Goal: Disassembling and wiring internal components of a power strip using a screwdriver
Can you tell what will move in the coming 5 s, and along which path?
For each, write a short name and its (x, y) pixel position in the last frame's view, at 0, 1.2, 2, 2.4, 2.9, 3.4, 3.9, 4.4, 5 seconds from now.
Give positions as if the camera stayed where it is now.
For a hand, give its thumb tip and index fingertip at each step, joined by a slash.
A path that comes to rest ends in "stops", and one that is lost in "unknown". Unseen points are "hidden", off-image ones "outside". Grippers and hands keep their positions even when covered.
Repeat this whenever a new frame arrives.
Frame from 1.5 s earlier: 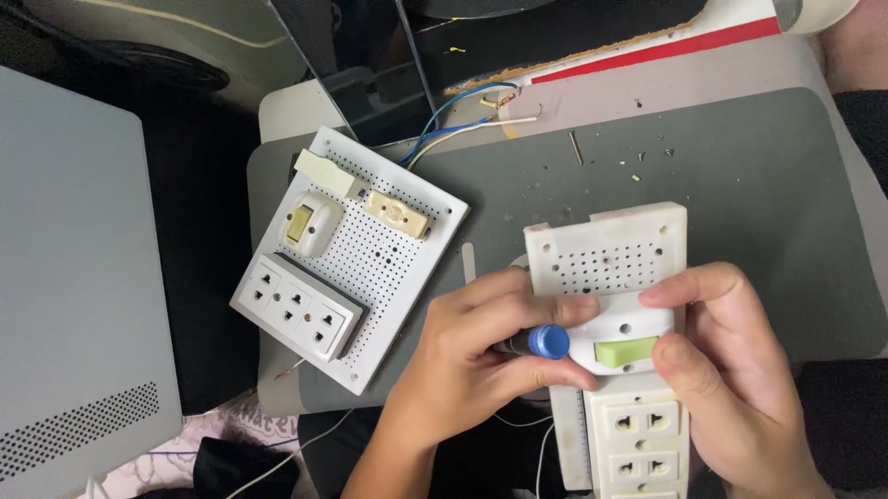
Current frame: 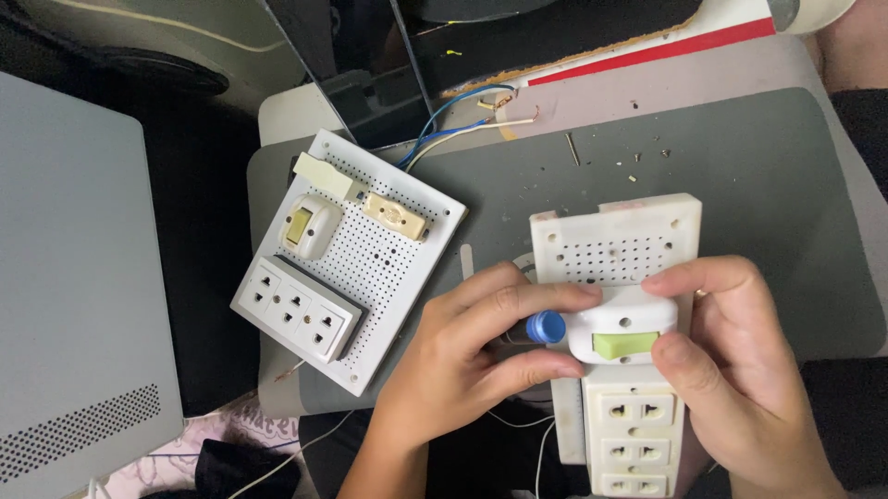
white power strip with green switch: (620, 353) (629, 318) (629, 318) (624, 310) (617, 316) (618, 300) (641, 318) (660, 325) (646, 324)
black screwdriver with blue cap: (530, 330) (471, 291) (537, 323) (564, 323) (576, 335) (586, 355) (524, 313) (517, 287) (525, 304)
long metal screw: (573, 148) (574, 145) hidden hidden hidden hidden hidden hidden (603, 314)
left hand: (578, 371)/(586, 297) (493, 291)/(512, 265) (588, 329)/(584, 319) (567, 326)/(576, 311) (545, 331)/(584, 316) (592, 326)/(616, 316) (588, 312)/(583, 286) (582, 300)/(563, 299) (587, 318)/(555, 315)
right hand: (666, 345)/(659, 291) (564, 173)/(597, 147) (599, 318)/(605, 310) (610, 353)/(636, 253) (605, 366)/(649, 247) (621, 370)/(649, 287) (618, 379)/(631, 283) (638, 335)/(641, 313) (665, 328)/(653, 287)

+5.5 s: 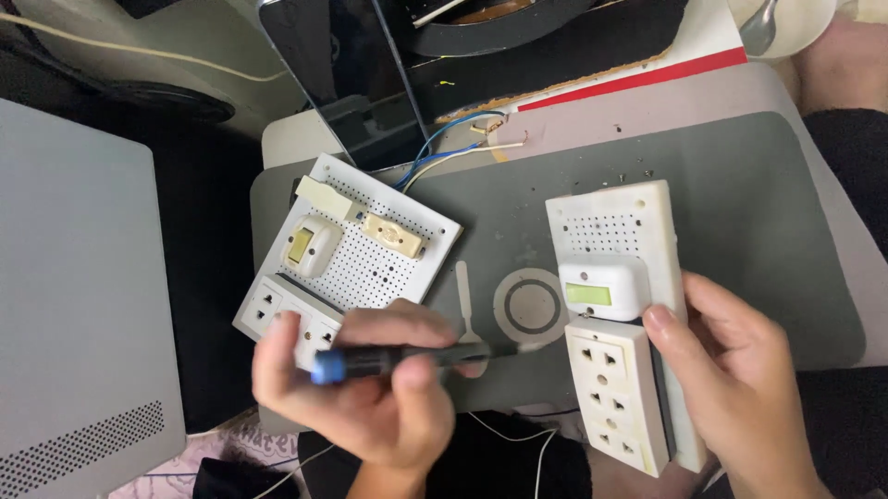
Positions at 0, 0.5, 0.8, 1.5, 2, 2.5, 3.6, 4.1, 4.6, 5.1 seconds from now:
white power strip with green switch: (620, 326) (619, 333) (619, 334) (606, 320) (603, 327) (605, 329) (685, 292) (694, 284) (679, 289) (667, 437)
black screwdriver with blue cap: (423, 359) (468, 351) (464, 354) (463, 367) (508, 382) (513, 395) (551, 331) (558, 329) (546, 325) (518, 355)
long metal screw: (584, 315) (576, 322) (577, 322) (592, 324) (591, 333) (586, 330) (627, 308) (632, 302) hidden hidden
left hand: (416, 360)/(309, 324) (474, 356)/(407, 346) (464, 358)/(402, 350) (453, 392)/(389, 389) (510, 422)/(431, 415) (538, 438)/(472, 445) (564, 337)/(578, 316) (576, 339)/(572, 315) (574, 333)/(581, 309) (563, 358)/(551, 355)
right hand: (651, 312)/(628, 299) (644, 325)/(622, 294) (646, 322)/(623, 290) (651, 302)/(621, 273) (646, 311)/(616, 277) (648, 318)/(621, 285) (708, 317)/(724, 303) (722, 318)/(726, 304) (689, 360)/(705, 319) outside/(752, 412)

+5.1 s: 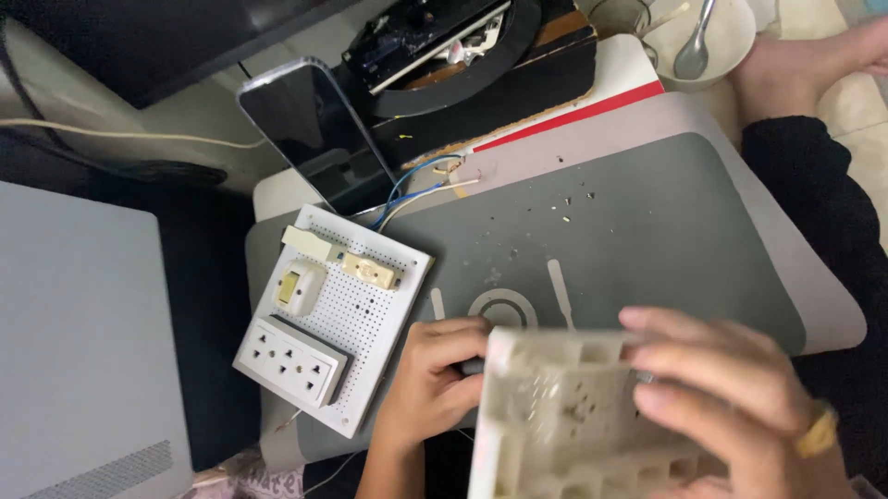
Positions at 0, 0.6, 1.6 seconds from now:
white power strip with green switch: (590, 423) (627, 471) (612, 469)
black screwdriver with blue cap: (473, 366) (499, 399) (504, 409)
long metal screw: hidden (525, 497) outside
left hand: (508, 364)/(505, 365) (509, 424)/(512, 408) (515, 427)/(519, 418)
right hand: (655, 493)/(653, 393) (651, 492)/(584, 436) (583, 459)/(568, 448)

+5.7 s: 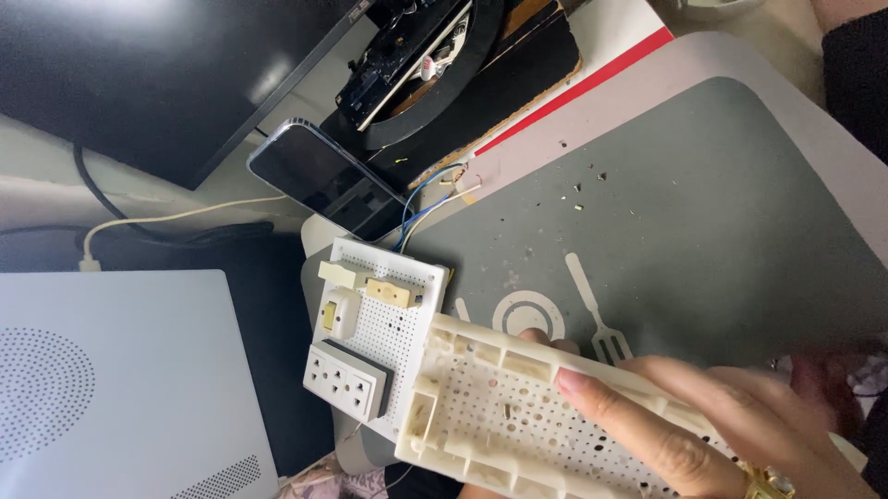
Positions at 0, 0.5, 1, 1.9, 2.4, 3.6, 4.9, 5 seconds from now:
white power strip with green switch: (583, 430) (529, 425) (542, 376) (589, 327) (575, 382) (559, 405) (560, 396) (563, 393)
black screwdriver with blue cap: hidden hidden hidden (441, 412) (433, 434) (387, 418) (392, 424) (417, 421)
long metal screw: (506, 410) (495, 427) (533, 372) (579, 308) (551, 359) (531, 391) (529, 377) (529, 375)
right hand: outside/(582, 380) (631, 482)/(560, 429) (573, 389)/(553, 333) (600, 302)/(570, 273) (569, 339)/(539, 329) (548, 368)/(521, 360) (544, 353)/(533, 365) (547, 352)/(539, 363)

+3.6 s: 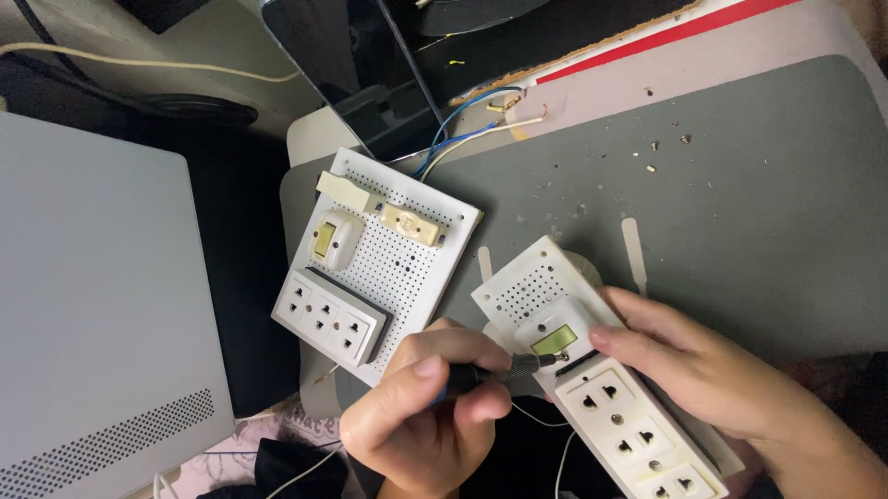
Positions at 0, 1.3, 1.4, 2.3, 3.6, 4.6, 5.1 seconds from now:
white power strip with green switch: (594, 374) (597, 365) (597, 363) (597, 360) (619, 317) (716, 419) (705, 407)
black screwdriver with blue cap: (486, 373) (484, 381) (491, 379) hidden (531, 343) (538, 358) (533, 355)
long metal screw: (562, 356) (560, 340) (560, 339) hidden (593, 300) (711, 407) (699, 386)
left hand: (492, 402)/(425, 366) (529, 416)/(531, 415) (544, 427)/(508, 375) (500, 397)/(512, 379) (528, 380)/(495, 373) (598, 373)/(607, 336) (566, 342)/(533, 372)
right hand: (591, 334)/(550, 322) (587, 318)/(567, 329) (587, 317)/(572, 328) (591, 312)/(567, 317) (653, 307)/(610, 250) (742, 496)/(834, 423) (698, 462)/(818, 404)

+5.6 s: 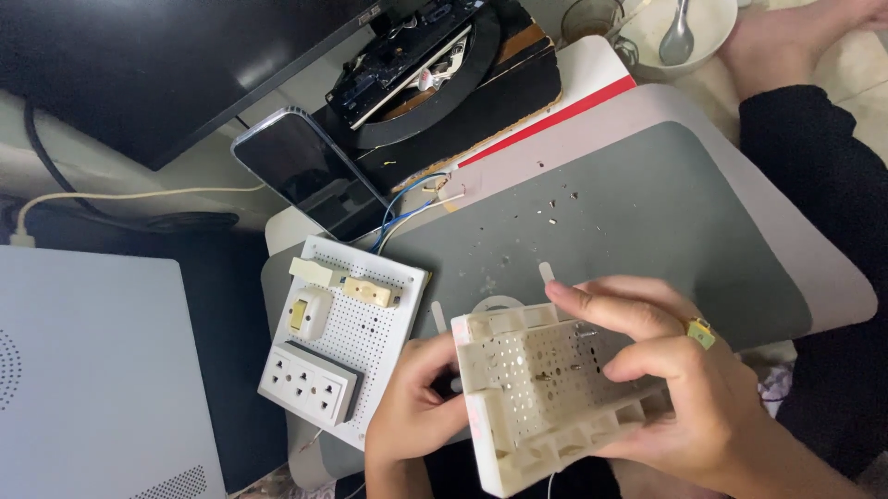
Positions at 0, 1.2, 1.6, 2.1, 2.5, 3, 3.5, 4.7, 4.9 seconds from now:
white power strip with green switch: (555, 392) (557, 339) (557, 326) (561, 326) (559, 326) (549, 333) (557, 327) (565, 317) (557, 322)
black screwdriver with blue cap: (451, 384) (461, 371) (465, 368) (462, 369) (464, 370) (462, 370) (477, 359) (470, 368) (466, 368)
long metal screw: (542, 376) (543, 334) (553, 324) hidden hidden hidden hidden hidden hidden
left hand: (498, 386)/(502, 359) (488, 376)/(490, 356) (475, 367)/(501, 350) (485, 376)/(482, 363) (478, 376)/(495, 352) (475, 373)/(500, 355) (489, 368)/(498, 343) (490, 372)/(500, 347) (486, 375)/(507, 343)
right hand: (553, 430)/(628, 376) (560, 381)/(601, 331) (561, 385)/(608, 317) (559, 384)/(602, 317) (554, 375)/(572, 317) (556, 370)/(569, 324) (561, 366)/(571, 318) (568, 367)/(582, 312) (557, 383)/(575, 313)

